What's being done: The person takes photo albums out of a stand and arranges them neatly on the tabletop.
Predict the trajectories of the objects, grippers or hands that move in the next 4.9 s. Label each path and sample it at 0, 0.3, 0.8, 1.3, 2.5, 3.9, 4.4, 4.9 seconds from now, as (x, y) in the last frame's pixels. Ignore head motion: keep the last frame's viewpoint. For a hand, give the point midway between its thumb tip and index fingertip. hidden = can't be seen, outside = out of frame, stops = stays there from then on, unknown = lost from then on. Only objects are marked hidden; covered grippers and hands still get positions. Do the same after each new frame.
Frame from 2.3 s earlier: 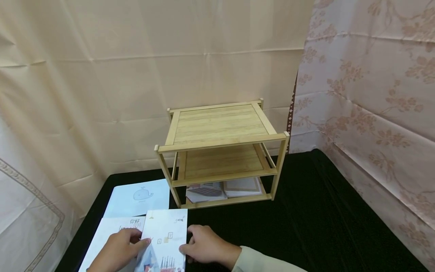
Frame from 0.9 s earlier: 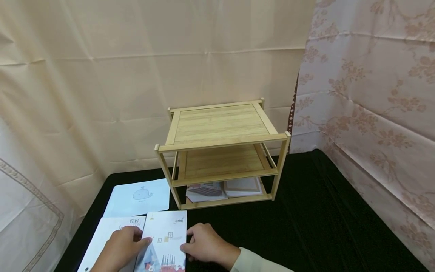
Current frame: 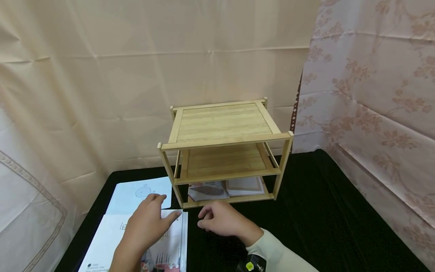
left hand: (173, 205) (186, 193) (198, 188) (202, 191) (203, 190) (202, 194) (196, 205) (188, 208)
right hand: (199, 222) (206, 213) (220, 199) (227, 195) (224, 194) (218, 205) (215, 218) (232, 207)

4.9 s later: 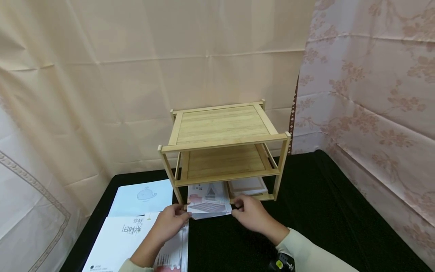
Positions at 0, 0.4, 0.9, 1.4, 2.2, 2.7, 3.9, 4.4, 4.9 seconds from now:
white album with pink armchair cover: (208, 196) (208, 197) (208, 197) (208, 203) (206, 218) (207, 227) (206, 236) stops
left hand: (188, 209) (191, 210) (193, 211) (195, 221) (194, 244) (195, 259) (190, 269) stops
right hand: (232, 207) (229, 209) (227, 210) (230, 219) (234, 239) (237, 253) (233, 260) (234, 261) (234, 257)

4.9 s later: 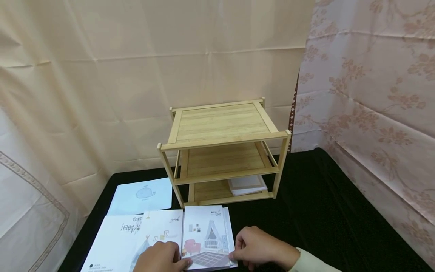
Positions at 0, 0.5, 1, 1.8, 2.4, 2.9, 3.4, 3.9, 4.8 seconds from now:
left hand: (187, 266) (196, 227) (212, 205) (228, 191) (233, 188) (238, 190) (239, 191) (239, 191) (232, 188)
right hand: (234, 256) (239, 232) (241, 209) (248, 191) (251, 185) (251, 187) (250, 187) (251, 188) (256, 183)

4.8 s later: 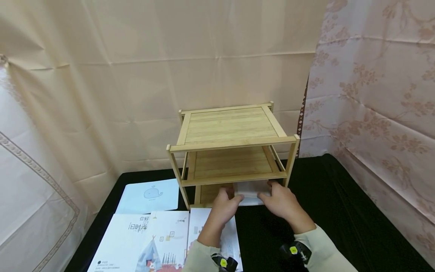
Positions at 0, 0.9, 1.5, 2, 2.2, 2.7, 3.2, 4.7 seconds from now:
white album with red Chinese characters: (252, 190) (251, 193) (251, 195) (253, 198) (255, 199) (258, 206) (260, 218) (262, 234)
left hand: (239, 192) (233, 190) (235, 196) (237, 201) (237, 205) (241, 216) (243, 232) (245, 251)
right hand: (263, 187) (266, 189) (268, 194) (271, 198) (273, 201) (277, 211) (279, 225) (280, 242)

